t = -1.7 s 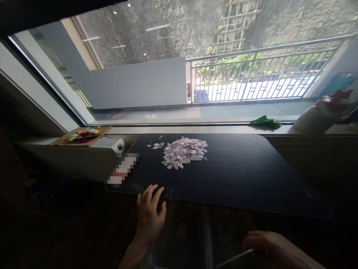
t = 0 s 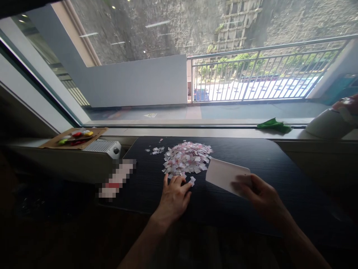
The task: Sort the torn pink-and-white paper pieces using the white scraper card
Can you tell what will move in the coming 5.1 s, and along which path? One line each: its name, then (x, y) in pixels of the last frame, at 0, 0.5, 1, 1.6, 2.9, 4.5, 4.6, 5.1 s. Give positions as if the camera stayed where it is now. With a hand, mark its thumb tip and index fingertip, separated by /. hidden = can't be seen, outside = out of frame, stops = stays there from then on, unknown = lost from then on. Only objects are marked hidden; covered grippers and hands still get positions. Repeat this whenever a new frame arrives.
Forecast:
white scraper card: (227, 176) (225, 182) (214, 179) (230, 190) (233, 187) (238, 182) (226, 183) (229, 189)
small torn paper piece: hidden hidden (193, 188) (202, 201) (202, 201) (202, 201) (202, 201) (225, 209)
left hand: (188, 191)/(192, 185) (193, 185)/(195, 185) (156, 208)/(162, 202) (158, 216)/(162, 204) stops
right hand: (236, 182)/(234, 180) (235, 187)/(233, 185) (225, 185)/(224, 180) (244, 192)/(241, 188) (245, 193)/(245, 189) (248, 186)/(247, 183) (239, 184)/(238, 181) (237, 189)/(237, 187)

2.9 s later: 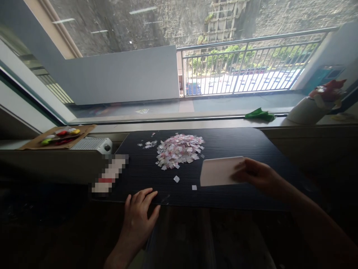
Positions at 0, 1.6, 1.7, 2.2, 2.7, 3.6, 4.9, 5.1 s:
white scraper card: (222, 171) (227, 167) (216, 168) (218, 174) (230, 176) (206, 160) (207, 169) (223, 169)
small torn paper piece: (194, 188) (194, 188) (194, 188) (216, 192) (221, 197) hidden hidden hidden
small torn paper piece: hidden (184, 172) (184, 172) (184, 172) (184, 172) (184, 172) (203, 184) (215, 190)
right hand: (232, 175)/(232, 172) (235, 169)/(235, 167) (226, 168)/(227, 166) (226, 173)/(226, 172) (241, 178)/(242, 175) (216, 163)/(217, 161) (217, 171)/(218, 168) (232, 170)/(232, 167)

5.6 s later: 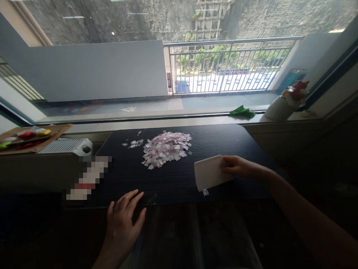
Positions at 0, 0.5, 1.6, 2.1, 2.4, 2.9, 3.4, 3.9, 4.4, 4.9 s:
white scraper card: (211, 173) (228, 183) (197, 153) (190, 158) (197, 163) (195, 161) (203, 160) (198, 166) (194, 166) (200, 166)
right hand: (220, 172)/(221, 170) (238, 179)/(237, 178) (203, 160)/(202, 158) (199, 163)/(198, 162) (206, 170)/(204, 167) (204, 166)/(202, 163) (211, 167)/(209, 164) (208, 171)/(206, 169) (201, 173)/(201, 171) (207, 174)/(208, 173)

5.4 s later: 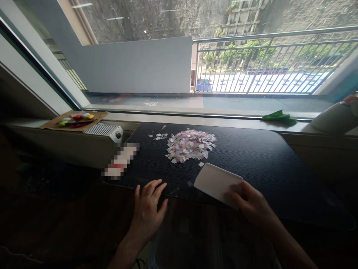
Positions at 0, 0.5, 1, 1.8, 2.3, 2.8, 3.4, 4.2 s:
white scraper card: (217, 184) (218, 187) (218, 187) (208, 185) (215, 178) (246, 182) (248, 187) (221, 151)
small torn paper piece: (201, 164) (201, 164) (201, 164) (201, 164) (210, 177) (220, 191) (231, 204) hidden
small grey translucent scrap: (190, 183) (190, 183) (190, 183) (188, 197) hidden hidden hidden hidden
right hand: (229, 190)/(229, 192) (230, 191)/(229, 190) (230, 191)/(228, 191) (220, 188)/(218, 187) (228, 183)/(229, 184) (258, 188)/(259, 188) (265, 193)/(261, 190) (229, 158)/(228, 157)

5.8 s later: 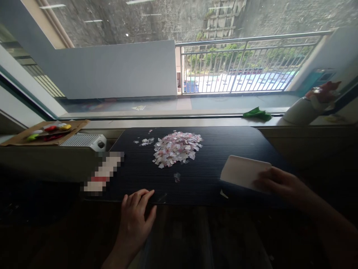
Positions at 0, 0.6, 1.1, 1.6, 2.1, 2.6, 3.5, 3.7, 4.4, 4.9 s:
white scraper card: (244, 173) (247, 193) (196, 166) (194, 174) (192, 188) (206, 169) (198, 157) (203, 161) (203, 170) (200, 164)
right hand: (258, 178)/(260, 179) (261, 196)/(259, 195) (205, 170)/(207, 170) (205, 176)/(205, 176) (204, 189)/(202, 188) (215, 174)/(216, 175) (207, 163)/(206, 162) (210, 166)/(210, 165) (212, 175)/(212, 175) (207, 171)/(208, 170)

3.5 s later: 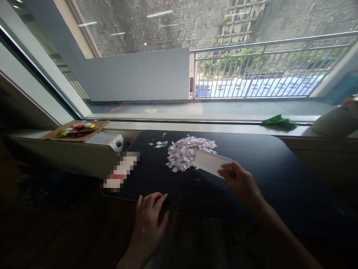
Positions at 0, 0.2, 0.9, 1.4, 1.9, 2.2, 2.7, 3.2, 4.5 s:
white scraper card: (213, 164) (219, 168) (219, 178) (215, 171) (217, 179) (213, 185) (209, 193) (208, 199) (228, 172)
right hand: (224, 171)/(223, 170) (227, 175)/(227, 174) (229, 184)/(229, 184) (224, 179)/(225, 179) (228, 185)/(228, 185) (225, 190)/(225, 191) (222, 197)/(222, 198) (220, 203)/(218, 202) (236, 178)/(235, 177)

